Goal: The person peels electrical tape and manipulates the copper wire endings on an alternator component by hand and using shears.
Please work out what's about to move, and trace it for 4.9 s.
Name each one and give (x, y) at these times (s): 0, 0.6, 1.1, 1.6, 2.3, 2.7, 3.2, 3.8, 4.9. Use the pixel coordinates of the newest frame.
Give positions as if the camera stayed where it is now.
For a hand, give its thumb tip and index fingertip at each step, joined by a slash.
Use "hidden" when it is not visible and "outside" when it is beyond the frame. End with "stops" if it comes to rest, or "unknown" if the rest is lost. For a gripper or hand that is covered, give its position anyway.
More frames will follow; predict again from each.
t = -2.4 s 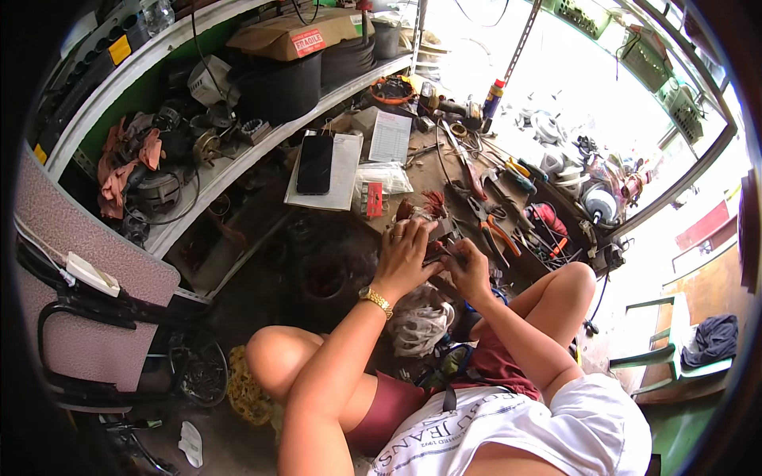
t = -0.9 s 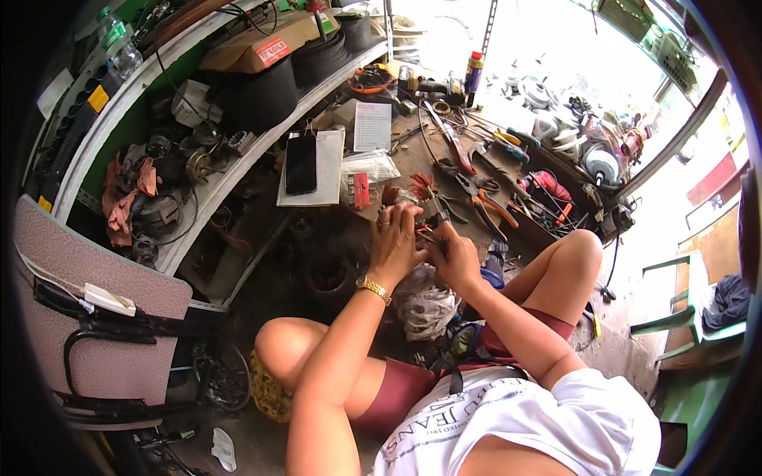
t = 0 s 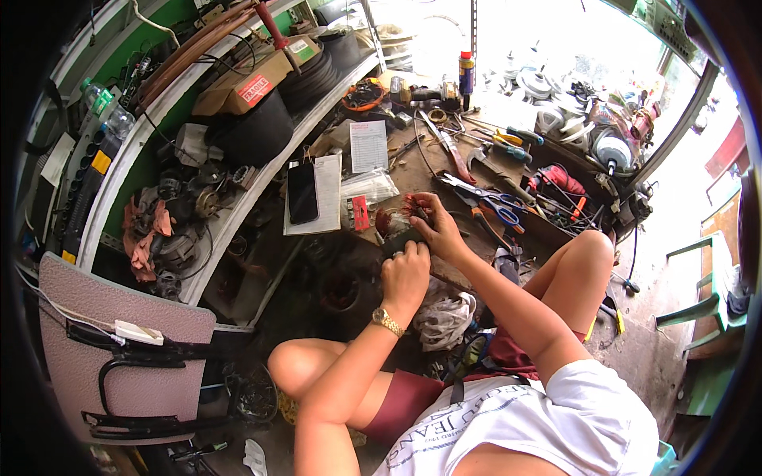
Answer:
thick copper wire bundle: hidden hidden (394, 232) (361, 237) (369, 238) (383, 232) (403, 246) (424, 241) (401, 239)
left hand: (419, 256)/(415, 257) (410, 255)/(405, 262) (431, 257)/(418, 251) (356, 251)/(369, 265) (377, 243)/(387, 256) (395, 248)/(401, 250) (409, 248)/(405, 243) (422, 259)/(419, 258) (408, 259)/(399, 262)
right hand: (411, 218)/(415, 199) (406, 217)/(411, 197) (414, 201)/(407, 196) (411, 201)/(406, 198) (417, 226)/(421, 219) (426, 241)/(428, 243) (434, 212)/(434, 216) (431, 213)/(433, 213) (427, 215)/(427, 213)

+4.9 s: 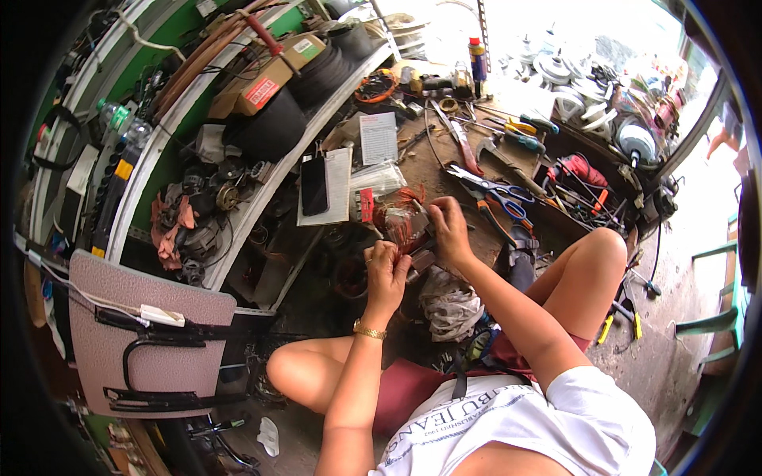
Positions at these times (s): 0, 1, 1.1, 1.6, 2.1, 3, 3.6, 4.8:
metal stator with copper windings: (405, 231) (415, 230) (415, 230) (418, 229) (420, 230) (415, 232) (409, 229) (409, 220)
thick copper wire bundle: (402, 233) (383, 228) (383, 227) (385, 228) (386, 228) (439, 226) (424, 231) (406, 224)
left hand: (407, 253)/(399, 256) (393, 241)/(399, 247) (395, 242)/(400, 246) (395, 239)/(400, 243) (395, 239)/(402, 241) (433, 252)/(431, 246) (430, 253)/(419, 251) (409, 224)/(400, 220)
right hand: (431, 208)/(432, 207) (442, 256)/(432, 237) (441, 256)/(434, 237) (447, 251)/(432, 236) (446, 251)/(436, 238) (446, 247)/(434, 218) (439, 247)/(431, 230) (402, 248)/(399, 229)

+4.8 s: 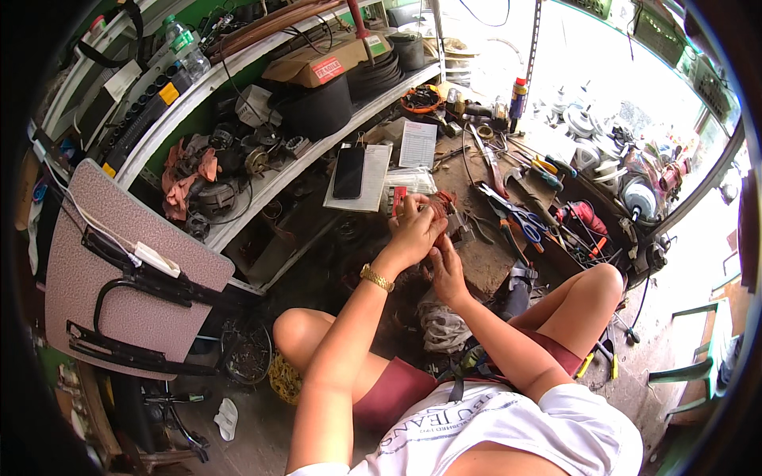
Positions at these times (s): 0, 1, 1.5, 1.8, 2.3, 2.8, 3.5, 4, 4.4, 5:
thick copper wire bundle: (438, 224) (466, 238) (492, 211) (445, 156) (428, 167) (411, 178) (431, 184) (420, 190) (398, 171) (398, 228)
left hand: (441, 224)/(432, 220) (425, 222)/(398, 201) (487, 254)/(480, 245) (439, 170)/(439, 192) (422, 184)/(418, 200) (408, 176)/(411, 185) (423, 189)/(423, 191) (410, 190)/(412, 182) (381, 167)/(381, 172) (350, 173)/(369, 200)
right hand: (431, 244)/(431, 226) (487, 220)/(483, 239) (505, 197)/(509, 200) (475, 142)/(454, 154) (451, 163)/(440, 149) (451, 128)/(407, 149) (442, 177)/(442, 185) (426, 191)/(426, 197) (419, 183)/(411, 195) (403, 231)/(396, 216)

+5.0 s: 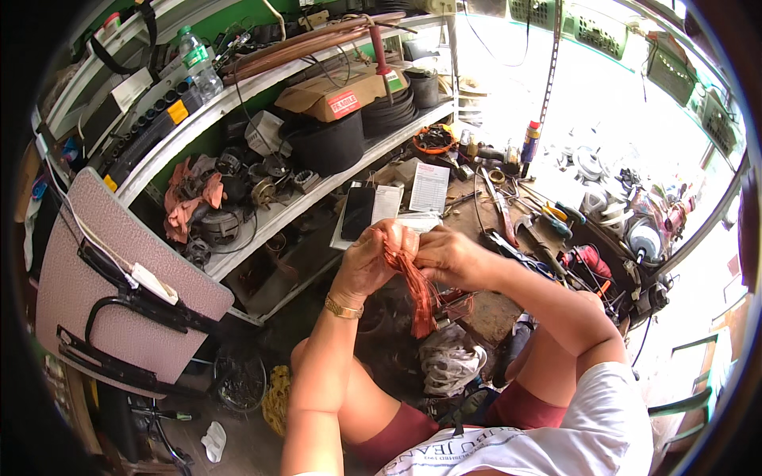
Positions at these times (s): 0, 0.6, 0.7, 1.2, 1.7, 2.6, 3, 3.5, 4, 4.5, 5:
thick copper wire bundle: (414, 286) (430, 240) (426, 236) (410, 238) (441, 295) (412, 235) (420, 246) (414, 257) (354, 236) (298, 263) hidden
left hand: (371, 229)/(387, 256) (418, 250)/(414, 247) (419, 241)/(412, 239) (392, 229)/(394, 231) (426, 304)/(419, 302) (391, 237)/(386, 221) (417, 248)/(414, 255) (402, 233)/(424, 236) (335, 217)/(345, 210) (280, 238)/(291, 250) (347, 328)/(347, 320)
right hand: (418, 286)/(412, 271) (450, 243)/(448, 240) (448, 235)/(442, 233) (428, 240)/(412, 226) (463, 293)/(422, 298) (439, 241)/(442, 235) (427, 248)/(438, 245) (410, 246)/(401, 216) (402, 235)/(421, 168) (476, 190)/(468, 149) (486, 216)/(480, 184)

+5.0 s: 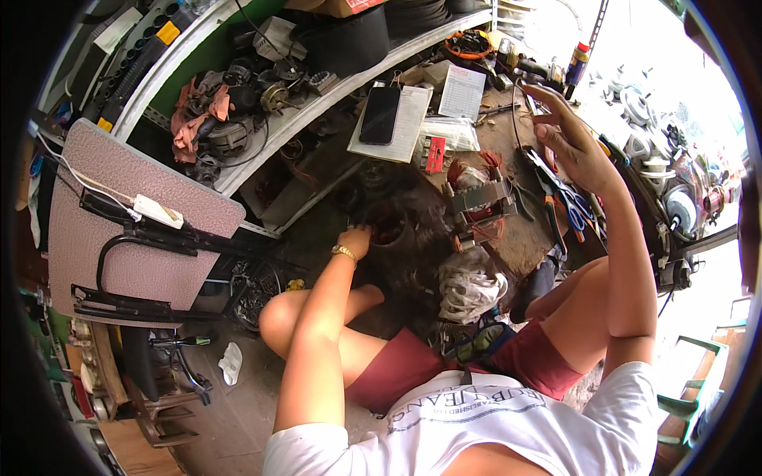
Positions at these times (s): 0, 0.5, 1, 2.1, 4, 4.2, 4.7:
blue-handled shears: (564, 195) (564, 195) (564, 195) (564, 195) (556, 256) (534, 263) (536, 262)
thin copper wire strand: hidden hidden hidden (487, 188) (424, 175) (429, 172) (429, 170)
left hand: (367, 239)/(368, 230) (371, 235)/(373, 227) (372, 239)/(375, 232) (458, 183)/(467, 179) (458, 184)/(439, 188) (459, 182)/(443, 184) (459, 188)/(441, 185)
right hand: (534, 127)/(528, 90) (549, 155)/(543, 121) (526, 192)/(522, 169) (507, 192)/(488, 205) (542, 242)/(543, 246) (540, 246)/(529, 246) (539, 254)/(532, 229)

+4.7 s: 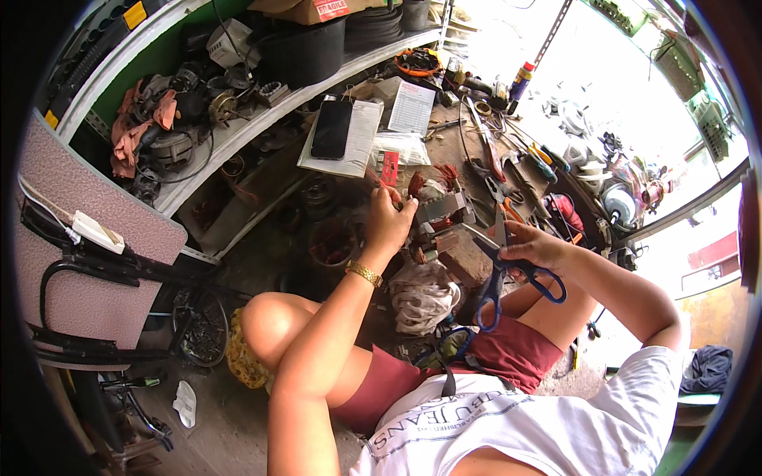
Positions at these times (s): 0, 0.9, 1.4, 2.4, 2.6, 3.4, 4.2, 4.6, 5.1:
blue-handled shears: (505, 262) (494, 238) (493, 251) (470, 272) (464, 269) (460, 254) (496, 195) (506, 213) (506, 213)
thin copper wire strand: (381, 184) (401, 188) (397, 187) (397, 188) (399, 189) (412, 180) hidden hidden hidden
left hand: (412, 201)/(393, 199) (426, 205)/(407, 200) (425, 206)/(409, 200) (422, 207)/(406, 201) (421, 207)/(405, 202) (429, 210)/(419, 202) (450, 232)/(437, 229) (449, 230)/(439, 234) (437, 234)/(425, 238)
right hand: (500, 256)/(489, 234) (480, 222)/(485, 239) (479, 232)/(484, 238) (469, 262)/(469, 241) (465, 265)/(468, 242) (464, 258)/(479, 249) (487, 196)/(503, 169) (467, 190)/(460, 185) (456, 182)/(448, 184)

